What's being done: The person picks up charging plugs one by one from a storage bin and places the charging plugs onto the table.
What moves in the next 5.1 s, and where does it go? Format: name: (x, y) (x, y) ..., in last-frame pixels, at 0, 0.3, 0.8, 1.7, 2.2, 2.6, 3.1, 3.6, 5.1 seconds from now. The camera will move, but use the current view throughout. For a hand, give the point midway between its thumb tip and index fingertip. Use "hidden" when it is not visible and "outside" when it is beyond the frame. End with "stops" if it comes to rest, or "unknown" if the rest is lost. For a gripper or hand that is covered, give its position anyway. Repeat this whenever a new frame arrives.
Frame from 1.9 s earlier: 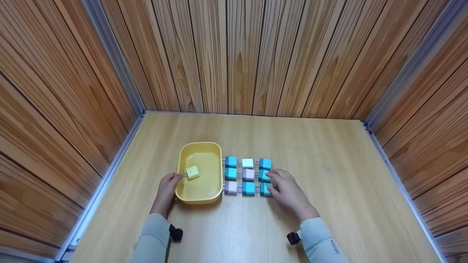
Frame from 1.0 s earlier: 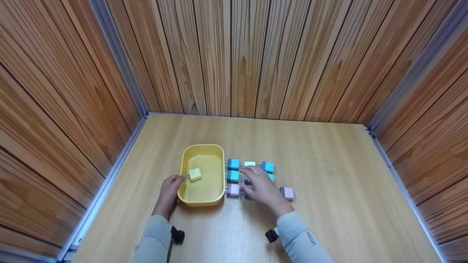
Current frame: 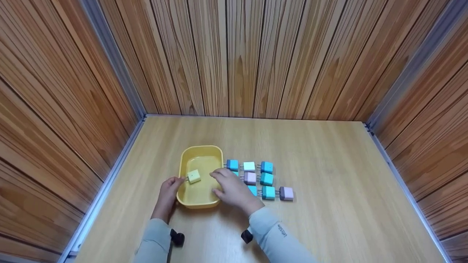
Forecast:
right hand: (215, 182) (211, 182) (208, 180) (199, 177) (197, 177) (195, 178) (196, 179) (196, 176) (203, 176)

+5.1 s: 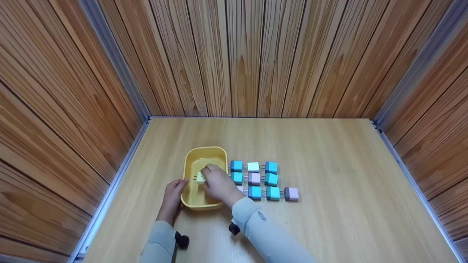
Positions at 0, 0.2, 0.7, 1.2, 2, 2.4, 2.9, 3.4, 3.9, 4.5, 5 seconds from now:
pale yellow charging plug: (201, 178) (205, 177) (210, 177) (213, 177) (222, 176) (228, 174) (234, 175) (239, 176) (246, 175) (253, 173) (259, 174)
right hand: (207, 177) (210, 178) (214, 177) (218, 177) (227, 175) (233, 173) (239, 173) (244, 173) (250, 173) (257, 174) (264, 173)

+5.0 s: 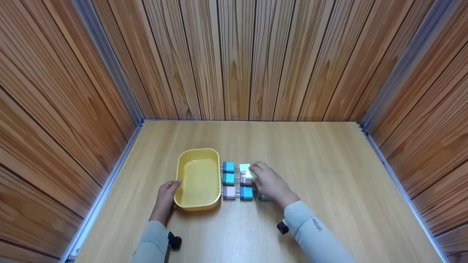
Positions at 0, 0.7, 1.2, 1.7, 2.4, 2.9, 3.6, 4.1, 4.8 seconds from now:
pale yellow charging plug: (250, 175) (258, 177) (263, 179) (269, 180) (278, 180) stops
right hand: (255, 174) (263, 176) (268, 177) (274, 178) (282, 180) stops

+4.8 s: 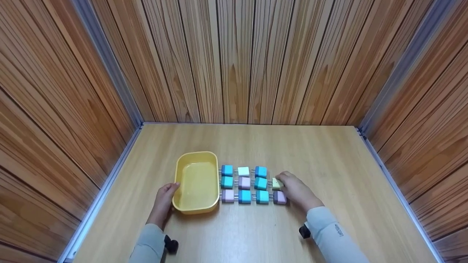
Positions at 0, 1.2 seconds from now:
left hand: (182, 186) (170, 190)

